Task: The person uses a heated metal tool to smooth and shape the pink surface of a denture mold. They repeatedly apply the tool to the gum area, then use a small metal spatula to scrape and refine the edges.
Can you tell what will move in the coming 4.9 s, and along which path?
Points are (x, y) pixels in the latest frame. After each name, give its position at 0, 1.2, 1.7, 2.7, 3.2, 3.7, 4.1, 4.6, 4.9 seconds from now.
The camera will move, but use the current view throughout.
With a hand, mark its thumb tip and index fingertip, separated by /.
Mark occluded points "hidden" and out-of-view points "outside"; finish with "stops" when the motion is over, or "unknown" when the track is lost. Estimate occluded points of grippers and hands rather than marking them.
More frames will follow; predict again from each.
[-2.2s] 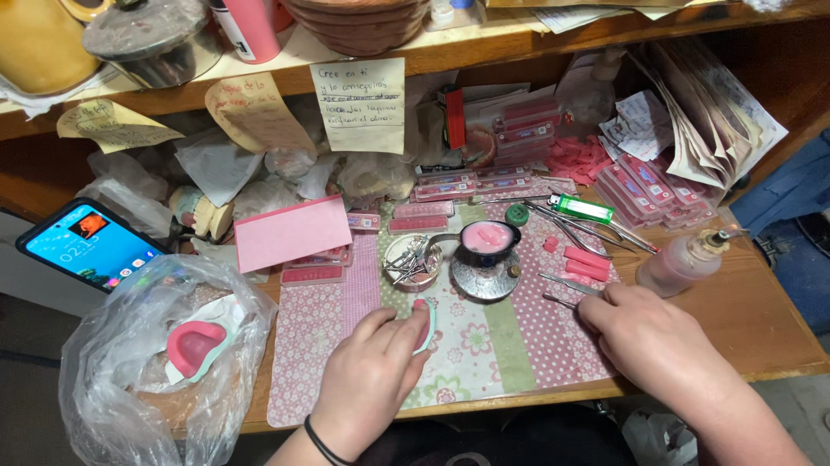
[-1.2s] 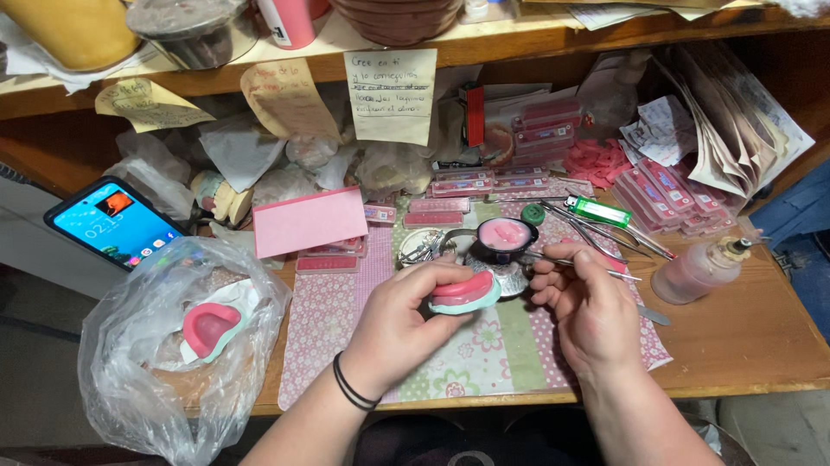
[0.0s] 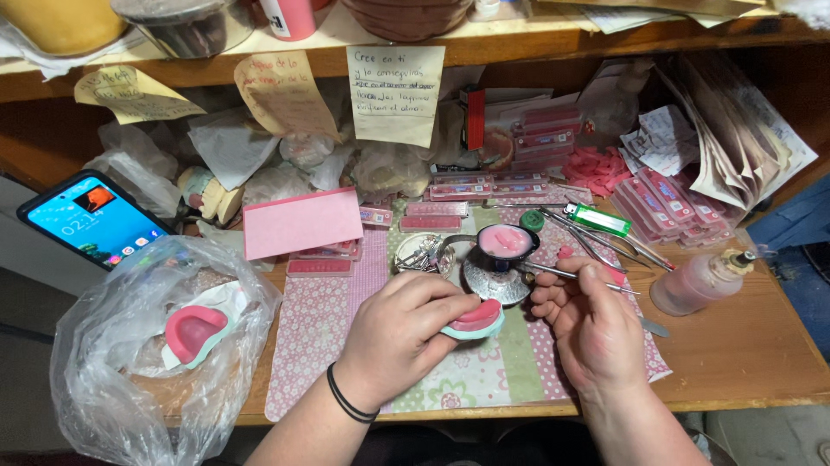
right hand: (587, 268)/(561, 265) (591, 268)/(562, 268) (593, 269)/(563, 269) (591, 269)/(564, 267) (592, 270)/(564, 269) (591, 270)/(564, 268) (601, 274)/(572, 278) (598, 264)/(573, 264) (600, 265)/(572, 265)

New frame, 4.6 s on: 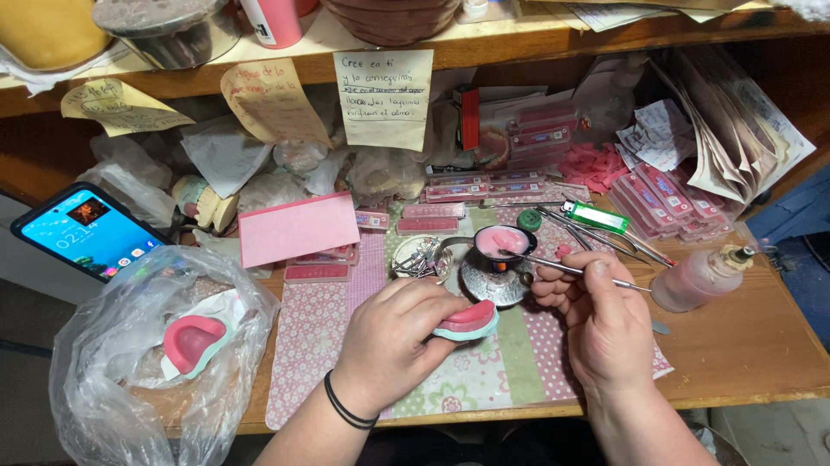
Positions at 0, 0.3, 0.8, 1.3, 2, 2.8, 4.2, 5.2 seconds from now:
pink wax denture mold on mint-green base: (467, 321) (467, 320) (466, 319) (465, 319) (466, 324) (464, 319) (469, 337) (474, 341)
thin double-ended metal wax tool: (576, 272) (576, 272) (576, 276) (586, 289) (572, 324) (575, 266) (581, 313) (568, 311)
left hand: (461, 330)/(463, 305) (460, 330)/(464, 305) (459, 328)/(463, 305) (469, 334)/(463, 304) (470, 339)/(467, 306) (461, 339)/(464, 300) (470, 349)/(471, 318) (474, 355)/(474, 319)
right hand: (595, 262)/(570, 263) (596, 263)/(569, 264) (592, 267)/(567, 265) (606, 281)/(578, 281) (573, 319)/(551, 320) (589, 252)/(564, 255) (593, 302)/(580, 298) (587, 293)/(569, 301)

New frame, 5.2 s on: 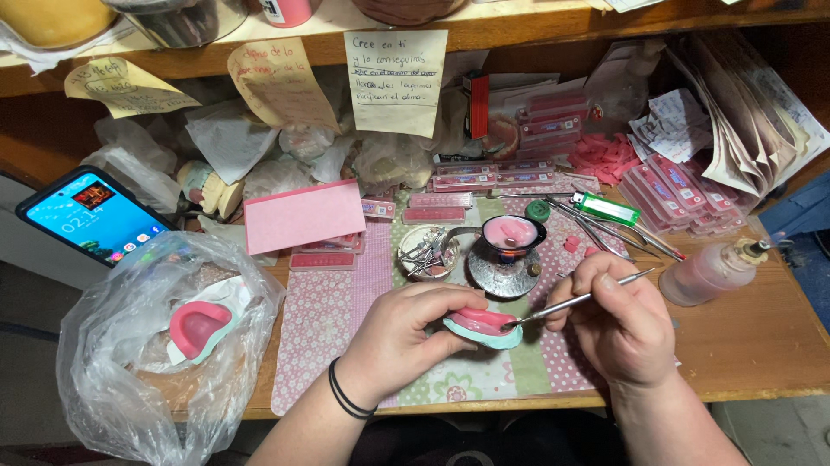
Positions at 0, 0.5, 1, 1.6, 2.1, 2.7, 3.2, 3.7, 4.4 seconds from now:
thin double-ended metal wax tool: (578, 299) (582, 260) (580, 261) (579, 263) (579, 264) (566, 306) (580, 303) (587, 299) (577, 300)
left hand: (482, 342)/(483, 306) (472, 330)/(478, 294) (468, 328)/(475, 299) (461, 335)/(470, 300) (464, 332)/(469, 300) (472, 337)/(475, 306) (473, 336)/(472, 302) (468, 338)/(473, 301) (475, 342)/(474, 300)
right hand: (599, 281)/(580, 289) (595, 249)/(563, 249) (592, 250)/(563, 249) (596, 252)/(566, 251) (596, 252)/(567, 252) (574, 297)/(554, 303) (589, 294)/(569, 301) (592, 289)/(579, 291) (589, 284)/(570, 298)

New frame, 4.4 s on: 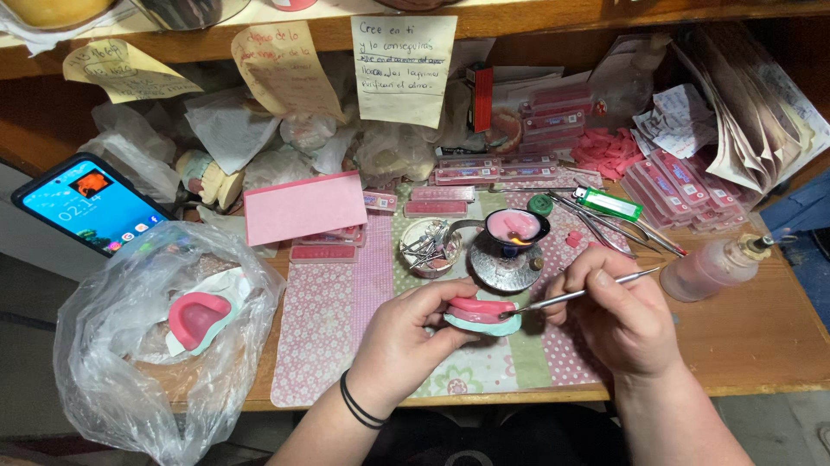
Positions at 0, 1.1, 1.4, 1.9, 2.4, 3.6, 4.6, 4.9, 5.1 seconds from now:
thin double-ended metal wax tool: (581, 293) (593, 252) (581, 292) (579, 308) (582, 298) (568, 308) (603, 285) (623, 241) (602, 247)
right hand: (594, 277)/(574, 290) (605, 240)/(583, 240) (602, 285)/(572, 286) (589, 304)/(569, 307) (598, 290)/(575, 296) (578, 309)/(556, 306) (599, 282)/(587, 281) (641, 233)/(620, 230) (620, 232)/(590, 236)

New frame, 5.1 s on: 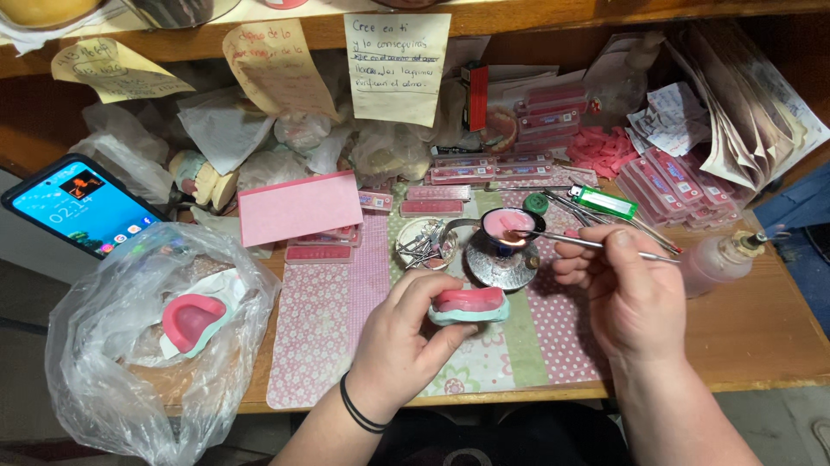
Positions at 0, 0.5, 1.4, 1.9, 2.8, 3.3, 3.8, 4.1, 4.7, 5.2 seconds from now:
thin double-ended metal wax tool: (597, 246) (591, 251) (558, 313) (602, 245) (560, 305) (550, 317) (588, 294) (602, 252) (578, 292) (589, 249)
left hand: (471, 326)/(458, 287) (477, 337)/(461, 289) (480, 338)/(467, 293) (480, 346)/(459, 297) (465, 329)/(472, 290) (461, 334)/(470, 293) (466, 331)/(466, 289) (465, 329)/(463, 285) (470, 337)/(461, 291) (472, 329)/(462, 286)
right hand: (614, 231)/(584, 235) (599, 239)/(578, 239) (565, 312)/(549, 311) (612, 246)/(594, 233) (569, 305)/(546, 299) (557, 323)/(533, 318) (594, 297)/(575, 291) (626, 240)/(599, 242) (596, 284)/(573, 284) (607, 238)/(582, 240)

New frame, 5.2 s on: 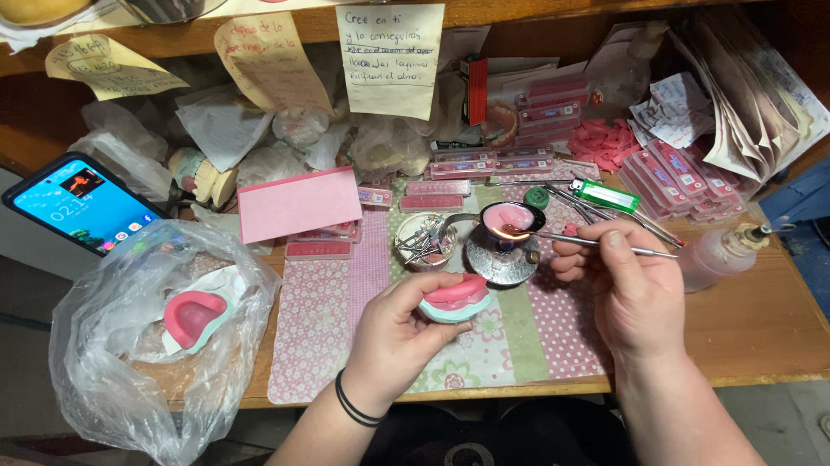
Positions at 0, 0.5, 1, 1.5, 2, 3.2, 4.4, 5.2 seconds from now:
pink wax denture mold on mint-green base: (455, 298) (459, 303) (460, 307) (464, 308) (464, 310) (464, 314) (470, 327) (484, 320)
thin double-ended metal wax tool: (590, 242) (558, 299) (541, 314) (594, 246) (555, 303) (535, 325) (551, 302) (569, 309)
left hand: (471, 324)/(461, 281) (468, 327)/(466, 285) (475, 332)/(468, 289) (474, 336)/(472, 291) (462, 335)/(472, 293) (473, 338)/(474, 297) (476, 358)/(476, 304) (481, 358)/(464, 291)
right hand: (608, 231)/(583, 233) (569, 295)/(545, 292) (552, 319)/(530, 314) (609, 232)/(582, 233) (566, 303)/(539, 299) (544, 332)/(518, 322) (507, 346)/(548, 328) (515, 343)/(561, 339)

